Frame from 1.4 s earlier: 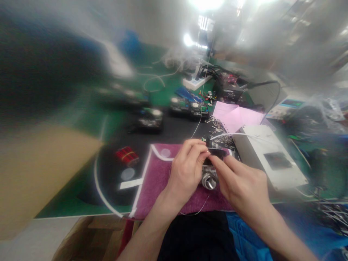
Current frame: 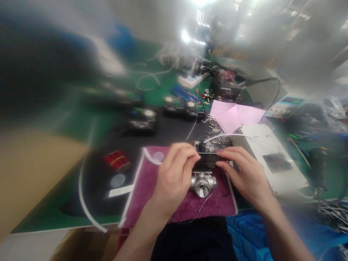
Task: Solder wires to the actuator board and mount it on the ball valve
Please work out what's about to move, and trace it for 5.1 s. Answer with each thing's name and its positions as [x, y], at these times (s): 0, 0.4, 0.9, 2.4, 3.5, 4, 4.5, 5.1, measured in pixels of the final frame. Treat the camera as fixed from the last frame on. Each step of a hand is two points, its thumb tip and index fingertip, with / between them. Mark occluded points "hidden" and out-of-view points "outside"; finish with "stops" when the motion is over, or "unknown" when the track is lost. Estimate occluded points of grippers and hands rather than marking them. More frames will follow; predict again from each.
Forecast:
black actuator with steel ball valve: [204, 167] [205, 167] [204, 166] [191, 162] [191, 165] [188, 172] [187, 168] [186, 168]
left hand: [195, 156]/[198, 157] [195, 156]/[198, 156] [193, 156]/[197, 156] [173, 156]/[176, 153] [173, 159]/[175, 155] unknown
right hand: [220, 164]/[218, 156] [219, 162]/[218, 155] [218, 163]/[217, 155] [190, 162]/[204, 140] [186, 183]/[204, 146] [186, 206]/[205, 154] [186, 194]/[204, 151] [197, 173]/[203, 149]

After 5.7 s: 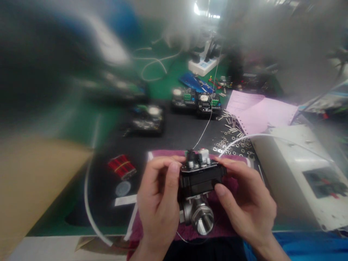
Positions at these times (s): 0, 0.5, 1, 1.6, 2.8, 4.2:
black actuator with steel ball valve: [201, 188] [202, 188] [205, 189] [206, 189] [204, 190] [223, 193]
left hand: [175, 164]/[179, 167] [178, 165]/[180, 165] [181, 166]/[185, 166] [182, 167]/[184, 167] [184, 171]/[186, 170] [194, 175]/[196, 173]
right hand: [217, 188]/[225, 165] [220, 182]/[225, 163] [223, 177]/[228, 168] [222, 179]/[228, 168] [217, 172]/[228, 174] [231, 199]/[240, 174]

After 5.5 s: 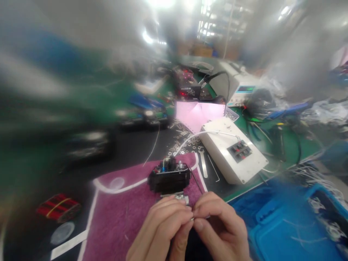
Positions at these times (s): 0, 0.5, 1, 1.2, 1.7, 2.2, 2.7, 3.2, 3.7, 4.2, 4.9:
black actuator with steel ball valve: [170, 184] [170, 184] [170, 184] [170, 184] [170, 184] [171, 190] [175, 191] [171, 215] [172, 173] [172, 177] [175, 187]
right hand: [195, 224]/[196, 220] [198, 224]/[201, 221] [239, 155]/[240, 157] [248, 130]/[249, 133] [239, 134]/[239, 133] [249, 131]/[253, 132] [231, 172]/[236, 165] outside/[180, 177] [164, 179]/[184, 149] [172, 183]/[185, 152] [172, 220]/[181, 157]

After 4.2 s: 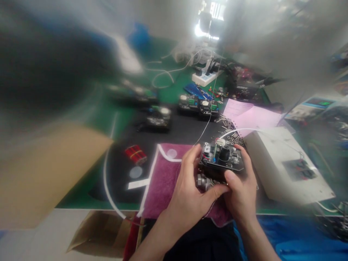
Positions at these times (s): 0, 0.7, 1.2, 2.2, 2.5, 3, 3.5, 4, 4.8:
black actuator with steel ball valve: [220, 165] [225, 174] [224, 175] [224, 178] [223, 175] [221, 176] [219, 172] [221, 175] [225, 185]
left hand: [223, 186]/[198, 148] [225, 199]/[203, 152] [229, 205]/[205, 150] [227, 204]/[204, 151] [227, 206]/[211, 147] [223, 202]/[227, 159] [221, 203]/[227, 158] [222, 196]/[241, 151] [225, 198]/[222, 151]
right hand: [225, 169]/[236, 147] [234, 198]/[237, 150] [232, 208]/[235, 151] [233, 212]/[236, 150] [230, 205]/[232, 151] [212, 203]/[223, 161] [210, 198]/[214, 175] [210, 196]/[219, 171] [227, 216]/[235, 194]

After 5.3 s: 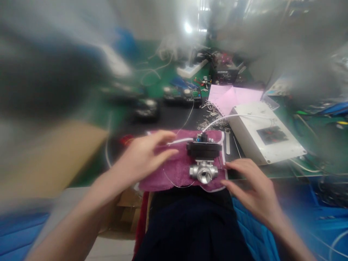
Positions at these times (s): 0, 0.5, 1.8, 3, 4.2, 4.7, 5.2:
black actuator with steel ball valve: [204, 157] [204, 157] [205, 159] [205, 153] [208, 150] [207, 143] [207, 141]
left hand: [179, 153]/[177, 139] [180, 151]/[183, 148] [200, 192]/[192, 140] [211, 180]/[203, 133] [211, 176]/[204, 131] [194, 149]/[204, 133] [194, 150]/[203, 133]

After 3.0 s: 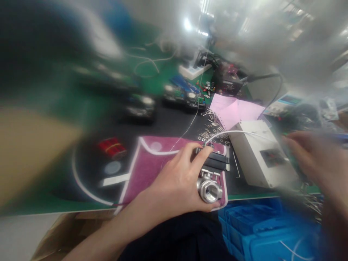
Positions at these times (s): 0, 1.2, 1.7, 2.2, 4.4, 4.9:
black actuator with steel ball valve: [211, 171] [214, 168] [208, 155] [209, 153] hidden [209, 164]
left hand: [217, 205]/[212, 149] [217, 200]/[213, 147] [195, 162]/[206, 144] [195, 164]/[206, 144] unknown

